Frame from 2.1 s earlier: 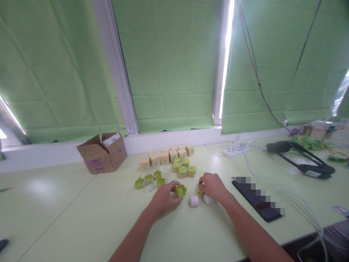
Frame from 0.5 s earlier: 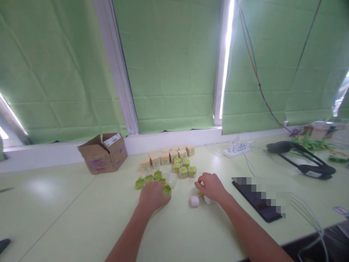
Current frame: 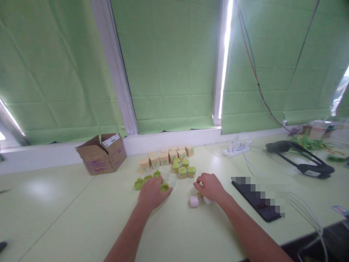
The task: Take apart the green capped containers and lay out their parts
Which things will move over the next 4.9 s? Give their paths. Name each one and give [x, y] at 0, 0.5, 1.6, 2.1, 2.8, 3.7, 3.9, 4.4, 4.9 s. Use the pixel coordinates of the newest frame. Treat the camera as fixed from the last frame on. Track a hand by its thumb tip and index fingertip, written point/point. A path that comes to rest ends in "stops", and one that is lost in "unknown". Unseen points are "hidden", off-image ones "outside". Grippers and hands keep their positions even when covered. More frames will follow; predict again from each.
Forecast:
green cap: [165, 188] hidden hidden hidden [157, 188] stops
green cap: [183, 171] [183, 171] [181, 170] [170, 178] [178, 196] [187, 195] [188, 195] [188, 196] [191, 199]
clear plastic container: [183, 176] [183, 176] [181, 175] [165, 181] [173, 198] [175, 197] [175, 196] [172, 194] [171, 185]
left hand: [170, 188]/[164, 185] [179, 187]/[178, 181] [181, 176]/[180, 169] [174, 184]/[170, 175] [179, 205]/[182, 193] [176, 206]/[180, 191] [174, 203]/[176, 188] [173, 198]/[176, 181] [181, 205]/[193, 196]
right hand: [196, 182]/[199, 186] [190, 189]/[192, 190] [191, 186]/[193, 187] [188, 189]/[189, 191] [184, 198]/[185, 196] [189, 186]/[190, 192] [189, 185]/[190, 191] [188, 186]/[190, 191] [187, 190]/[186, 194]

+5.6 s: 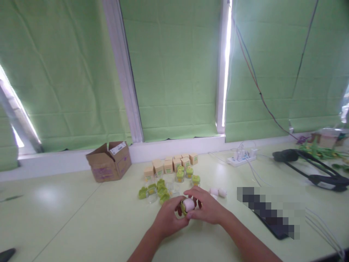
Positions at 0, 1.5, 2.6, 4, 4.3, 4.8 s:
green cap: [183, 207] [183, 203] [182, 200] [185, 200] [185, 198] [186, 202]
white cylindrical insert: [189, 205] [187, 203] [197, 184] hidden hidden hidden
left hand: [187, 215]/[189, 204] [183, 204]/[189, 203] [183, 208]/[183, 195] [184, 207]/[184, 193] [184, 206]/[184, 190] [187, 213]/[189, 196]
right hand: [188, 217]/[184, 197] [184, 211]/[186, 203] [198, 185]/[197, 179] [195, 196]/[193, 198] [194, 196]/[191, 196] [191, 205]/[191, 206]

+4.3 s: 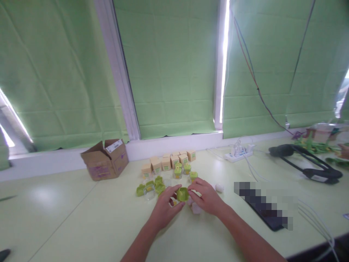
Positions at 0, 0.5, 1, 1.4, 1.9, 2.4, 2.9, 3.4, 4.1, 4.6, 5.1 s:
green cap: [183, 194] [183, 199] [184, 200] [184, 200] [184, 201] [184, 201] [184, 200] [185, 201] [186, 204] [184, 208] [180, 206]
small yellow ring: hidden hidden hidden hidden hidden hidden hidden [199, 198] [195, 184] [201, 188] hidden
left hand: [182, 203]/[182, 187] [184, 209]/[186, 192] [185, 209]/[187, 193] [184, 209]/[187, 193] [185, 209]/[187, 194] [184, 210]/[188, 194] [186, 209]/[188, 195] [184, 209]/[185, 196] [183, 214]/[185, 202] [182, 216]/[184, 204] [178, 213]/[177, 207]
right hand: [191, 192]/[188, 193] [188, 202]/[189, 202] [187, 201]/[189, 202] [186, 201]/[188, 202] [187, 202]/[189, 202] [189, 202]/[191, 203] [190, 200]/[191, 202] [192, 197]/[192, 198] [200, 182]/[197, 184] [203, 183]/[203, 188] [204, 188]/[205, 192]

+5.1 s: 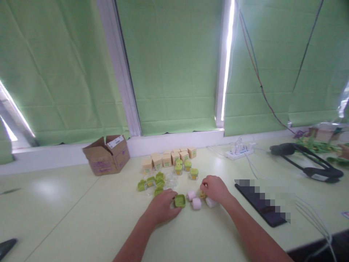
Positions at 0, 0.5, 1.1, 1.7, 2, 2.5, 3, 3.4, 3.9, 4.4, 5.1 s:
green cap: [194, 172] [194, 172] [194, 172] [194, 172] [194, 172] [193, 173] [194, 174] [193, 177] [186, 181] [182, 187] [181, 190]
clear plastic container: [194, 177] [194, 177] [194, 177] [194, 177] [194, 177] [193, 177] [193, 179] [192, 182] [185, 186] [180, 194] [178, 196]
left hand: [178, 208]/[177, 203] [178, 205]/[173, 201] [178, 195]/[177, 198] [179, 196]/[177, 202] [179, 196]/[177, 202] [179, 196]/[176, 203] [178, 196]/[176, 202] [178, 195]/[176, 201] [178, 196]/[177, 184] [182, 198]/[180, 186] [181, 200]/[178, 187]
right hand: [204, 185]/[205, 188] [204, 186]/[205, 189] [203, 185]/[204, 187] [197, 180]/[199, 170] [196, 181]/[199, 168] [193, 179]/[195, 167] [194, 179]/[197, 174] [194, 183]/[197, 178] [186, 188]/[188, 182] [184, 199]/[182, 188] [183, 188]/[178, 184]

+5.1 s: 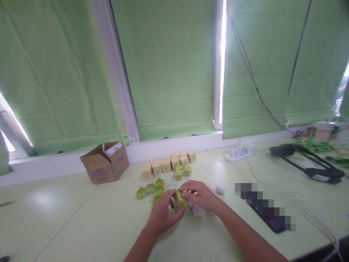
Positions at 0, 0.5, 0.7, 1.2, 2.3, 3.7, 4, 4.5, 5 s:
green cap: [181, 197] [182, 197] [182, 197] [183, 196] [183, 196] [190, 182] [190, 182] [190, 182] [189, 186]
clear plastic container: [178, 204] [178, 204] [178, 205] [179, 203] [178, 203] [165, 197] [162, 206] [165, 208] [166, 210]
left hand: [181, 208]/[178, 194] [181, 208]/[179, 193] [182, 208]/[179, 193] [182, 208]/[180, 196] [181, 207]/[179, 195] [161, 205]/[164, 194] [160, 212]/[165, 198] [165, 217]/[166, 203] [164, 198]/[164, 194]
right hand: [183, 195]/[178, 191] [183, 193]/[180, 194] [184, 193]/[180, 194] [185, 192]/[182, 195] [185, 191]/[183, 194] [194, 177]/[193, 181] [194, 178]/[193, 181] [194, 177]/[193, 181] [191, 179]/[192, 184]

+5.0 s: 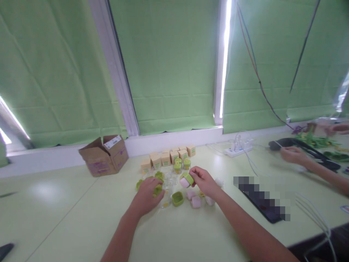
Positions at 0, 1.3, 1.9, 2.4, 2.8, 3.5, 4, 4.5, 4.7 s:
green cap: [188, 178] [176, 193] [176, 192] [176, 189] [176, 189] [175, 190] [175, 190] [178, 194] [183, 204]
white cylindrical insert: [184, 183] [182, 192] [181, 190] [182, 190] [181, 190] [180, 191] [180, 190] [186, 183] [189, 177]
left hand: [163, 190]/[163, 186] [179, 201]/[181, 185] [181, 199]/[180, 186] [177, 193]/[180, 183] [177, 192]/[180, 184] [175, 194]/[180, 189] [176, 193]/[180, 187] [179, 202]/[178, 192] [180, 213]/[183, 202]
right hand: [190, 172]/[190, 177] [186, 177]/[182, 180] [179, 202]/[176, 183] [180, 200]/[176, 184] [178, 203]/[176, 186] [178, 201]/[174, 189] [178, 198]/[178, 189] [183, 189]/[183, 181] [187, 180]/[187, 175]

